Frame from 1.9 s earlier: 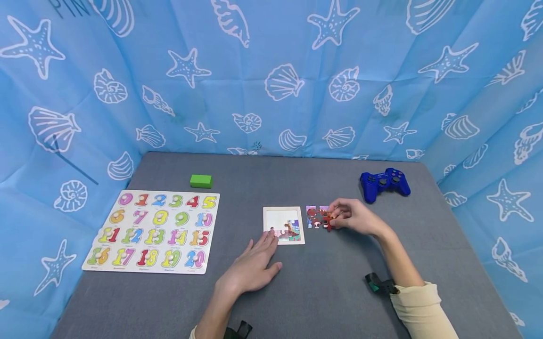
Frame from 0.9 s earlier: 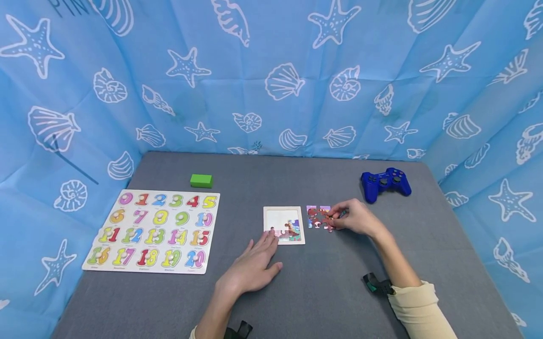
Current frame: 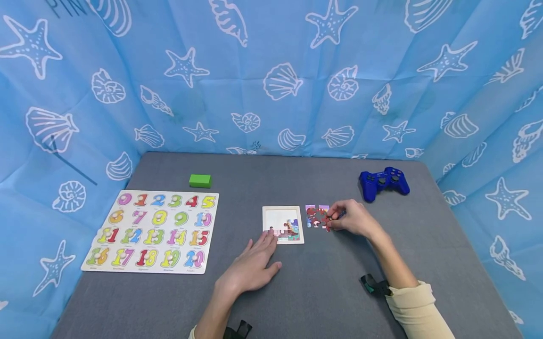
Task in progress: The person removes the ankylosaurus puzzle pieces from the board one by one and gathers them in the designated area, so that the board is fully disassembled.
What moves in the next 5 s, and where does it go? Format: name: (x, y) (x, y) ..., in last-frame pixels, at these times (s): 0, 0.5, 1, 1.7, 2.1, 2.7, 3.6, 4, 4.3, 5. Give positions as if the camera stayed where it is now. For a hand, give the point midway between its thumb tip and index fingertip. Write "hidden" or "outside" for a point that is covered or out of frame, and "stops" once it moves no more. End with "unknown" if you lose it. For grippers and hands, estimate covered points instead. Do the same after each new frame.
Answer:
purple and orange edge puzzle piece: (292, 225) (292, 225) (292, 225) (292, 225) (291, 224) (293, 221) (337, 216) (341, 221) stops
right hand: (334, 221) (333, 220) (313, 221) (295, 224) (294, 225) (296, 224) (341, 217) (347, 220) (344, 222) (343, 222)

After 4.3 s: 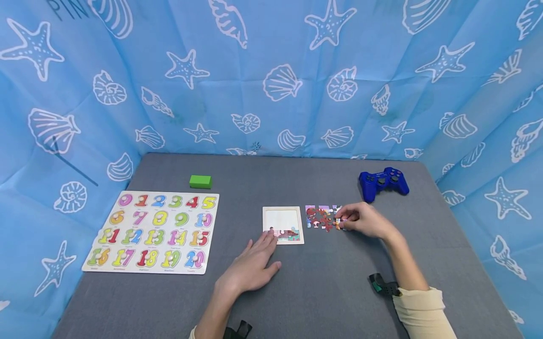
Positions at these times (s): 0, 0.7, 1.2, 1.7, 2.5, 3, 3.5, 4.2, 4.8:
green and red corner puzzle piece: (270, 233) (270, 233) (270, 233) (270, 233) (272, 235) (274, 234) (284, 232) (314, 235) (314, 237)
right hand: (344, 222) (342, 222) (328, 223) (298, 225) (278, 232) (278, 229) (290, 226) (319, 230) (319, 233)

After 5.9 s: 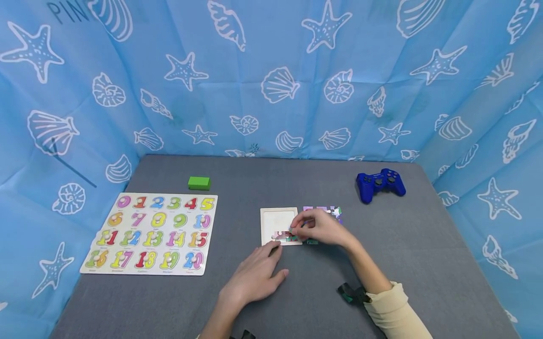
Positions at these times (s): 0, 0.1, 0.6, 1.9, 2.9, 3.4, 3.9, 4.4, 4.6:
red, pink and green edge puzzle piece: (281, 236) (281, 236) (280, 236) (280, 235) (294, 235) (323, 233) (326, 238) hidden hidden
left hand: (291, 259) (292, 260) (301, 264) (300, 264) unknown
right hand: (298, 231) (296, 231) (285, 232) (283, 236) (300, 231) (327, 231) (330, 237) (319, 235) (309, 235)

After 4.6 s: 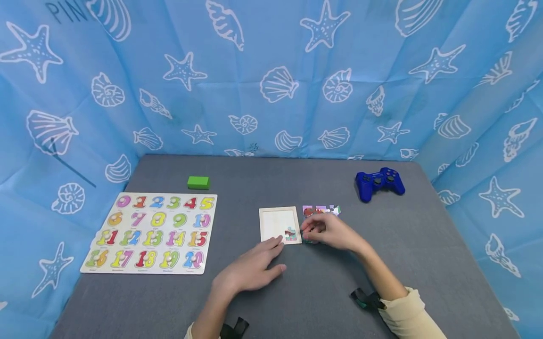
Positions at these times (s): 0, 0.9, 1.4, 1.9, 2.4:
teal and red corner puzzle piece: (290, 235) (290, 236) (292, 236) (313, 235) hidden
left hand: (289, 254) (270, 244) unknown
right hand: (308, 234) (296, 234) (298, 234) (317, 234) unknown

